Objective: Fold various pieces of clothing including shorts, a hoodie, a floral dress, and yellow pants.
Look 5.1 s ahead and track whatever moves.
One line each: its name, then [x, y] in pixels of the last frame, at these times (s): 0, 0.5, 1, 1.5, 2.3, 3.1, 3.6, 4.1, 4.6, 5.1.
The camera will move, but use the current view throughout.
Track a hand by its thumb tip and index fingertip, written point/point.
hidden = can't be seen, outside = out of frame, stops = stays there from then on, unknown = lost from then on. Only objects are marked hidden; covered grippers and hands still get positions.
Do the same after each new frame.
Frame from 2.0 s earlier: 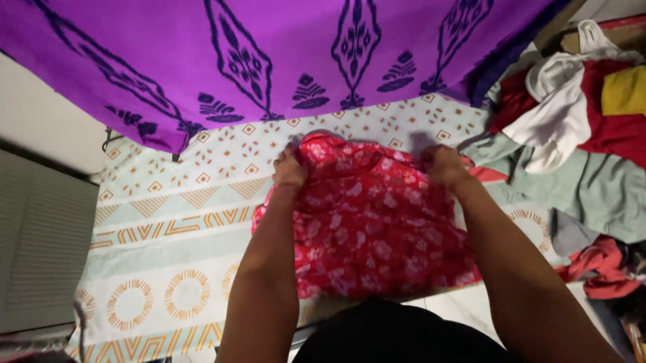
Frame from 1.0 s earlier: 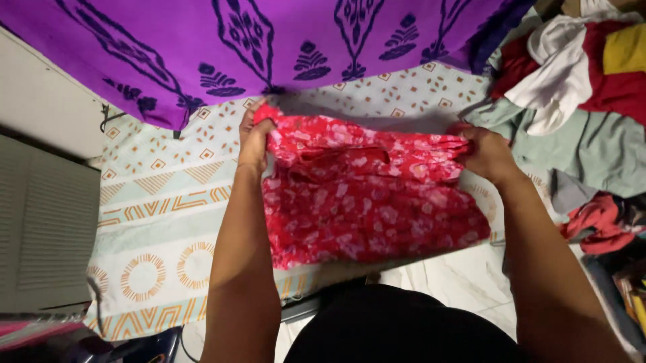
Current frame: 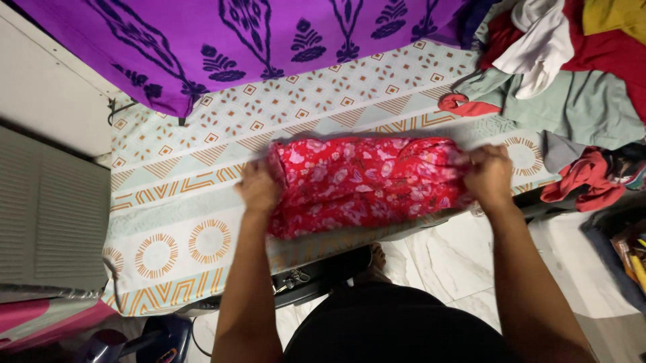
red floral garment: [367, 185] [373, 183] [363, 187] [365, 177] [334, 185] [334, 181] [331, 186] [338, 101] [344, 170] [340, 178]
left hand: [276, 175]/[268, 159] [281, 150]/[278, 151] [315, 153]/[293, 137] [384, 185]/[375, 152] [264, 168]/[297, 167] [347, 185]/[342, 164] [339, 182]/[320, 152] [278, 117]/[327, 116] [314, 163]/[294, 149] [336, 168]/[315, 137]
right hand: [472, 165]/[460, 159] [431, 161]/[435, 143] [446, 164]/[470, 155] [458, 152]/[450, 141] [291, 202]/[294, 170] [349, 174]/[345, 155] [354, 166]/[361, 143] [335, 163]/[320, 125] [346, 204]/[335, 190] [353, 161]/[360, 136]

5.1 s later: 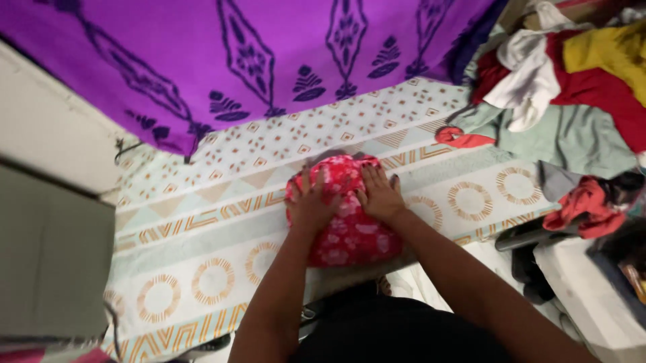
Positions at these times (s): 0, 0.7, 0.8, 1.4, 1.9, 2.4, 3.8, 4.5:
red floral garment: [345, 210] [380, 209] [402, 215] [579, 270] outside outside outside outside
mustard yellow shorts: [609, 55] [609, 55] [609, 55] [609, 55] [609, 55] [609, 55] [609, 55] outside
left hand: [342, 200]/[320, 170] [356, 203]/[355, 192] [376, 205]/[375, 193] [553, 241]/[551, 232] outside outside outside [593, 185]/[594, 171]
right hand: [357, 193]/[363, 168] [411, 222]/[400, 210] [439, 229]/[428, 213] [619, 306]/[610, 283] outside outside outside outside

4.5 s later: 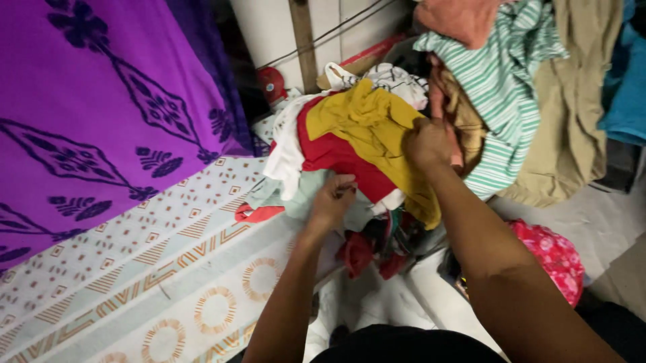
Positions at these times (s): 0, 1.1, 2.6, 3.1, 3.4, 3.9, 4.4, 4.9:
mustard yellow shorts: [378, 133] [312, 153] [163, 258] [123, 282] [149, 266] [137, 278] [166, 284] [172, 283]
left hand: [352, 191]/[352, 179] [204, 130]/[226, 123] [135, 276]/[133, 276] [175, 223]/[161, 209] [110, 226]/[101, 218] [109, 229]/[91, 232] [121, 302]/[141, 295] [164, 320]/[150, 314]
right hand: [406, 131]/[414, 121] [326, 189]/[332, 149] [222, 203]/[221, 197] [208, 248]/[208, 213] [253, 272]/[252, 237] [278, 239]/[273, 226] [213, 194]/[203, 180] [228, 254]/[231, 246]

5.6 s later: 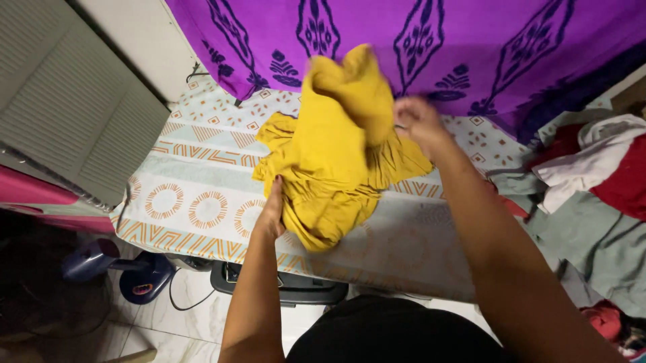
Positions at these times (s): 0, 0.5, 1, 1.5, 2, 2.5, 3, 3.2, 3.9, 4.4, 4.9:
mustard yellow shorts: [336, 161] [339, 165] [352, 192] [355, 187] [352, 188] [357, 179] [374, 162] [374, 170] [422, 109] [422, 114] [370, 171]
left hand: [280, 174]/[299, 180] [288, 167]/[298, 162] [281, 190]/[286, 194] [274, 177]/[282, 178] [284, 184]/[288, 182] [263, 151]/[265, 135] [265, 124]/[259, 114] [264, 117]/[263, 110] [320, 12]/outside [278, 68]/[293, 45] [247, 146]/[250, 140]
right hand: [400, 114]/[397, 109] [415, 183]/[419, 179] [401, 186]/[399, 161] [413, 145]/[417, 134] [397, 153]/[402, 147] [423, 123]/[426, 106] [476, 118]/[480, 90] [472, 140]/[479, 121] [634, 51]/[580, 53] [551, 143]/[557, 142] [353, 265]/[351, 238]

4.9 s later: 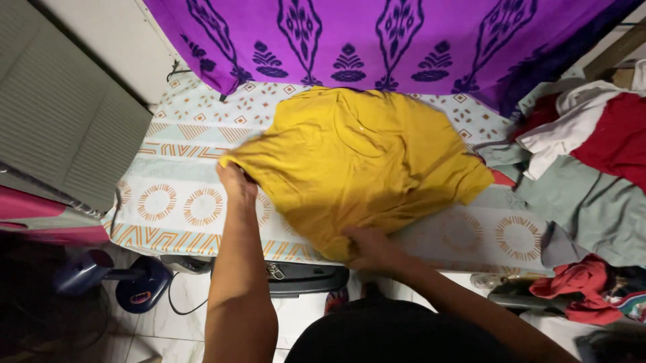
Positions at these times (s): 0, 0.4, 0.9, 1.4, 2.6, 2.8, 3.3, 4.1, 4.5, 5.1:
mustard yellow shorts: [355, 166] [350, 174] [353, 166] [357, 174] [382, 160] [388, 161] [369, 165] [375, 174] [370, 173] [381, 173]
left hand: [228, 151]/[231, 145] [298, 168]/[285, 147] [342, 234]/[359, 211] [328, 250]/[333, 240] [320, 176]/[297, 148] [314, 175]/[309, 142] [294, 180]/[277, 157] [283, 176]/[266, 162] [280, 169]/[265, 168] [351, 202]/[356, 191]
right hand: [346, 263]/[343, 236] [363, 223]/[352, 215] [441, 200]/[450, 196] [502, 199]/[506, 187] [477, 196]/[485, 200] [479, 218]/[490, 230] [428, 220]/[453, 212] [514, 209]/[513, 214] [466, 195]/[474, 192] [423, 188]/[420, 179]

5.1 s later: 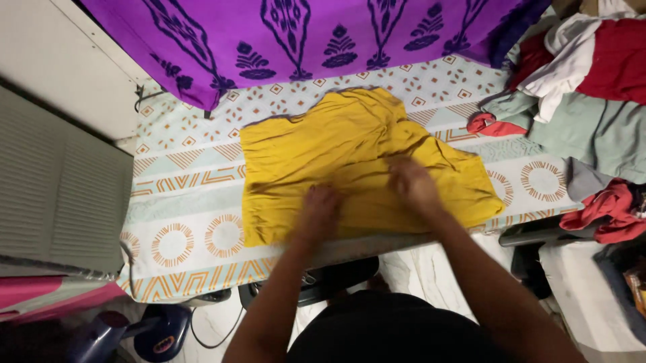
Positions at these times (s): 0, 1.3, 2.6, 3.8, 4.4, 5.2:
mustard yellow shorts: [358, 169] [356, 196] [380, 177] [384, 177] [384, 179] [381, 197]
left hand: [334, 205]/[337, 194] [256, 150]/[248, 149] [268, 161]/[262, 165] [274, 212]/[273, 201] [295, 206]/[294, 187] [270, 182]/[251, 167]
right hand: [403, 174]/[397, 166] [392, 117]/[394, 121] [414, 156]/[417, 139] [378, 192]/[386, 180] [472, 122]/[474, 121] [473, 143]/[474, 136]

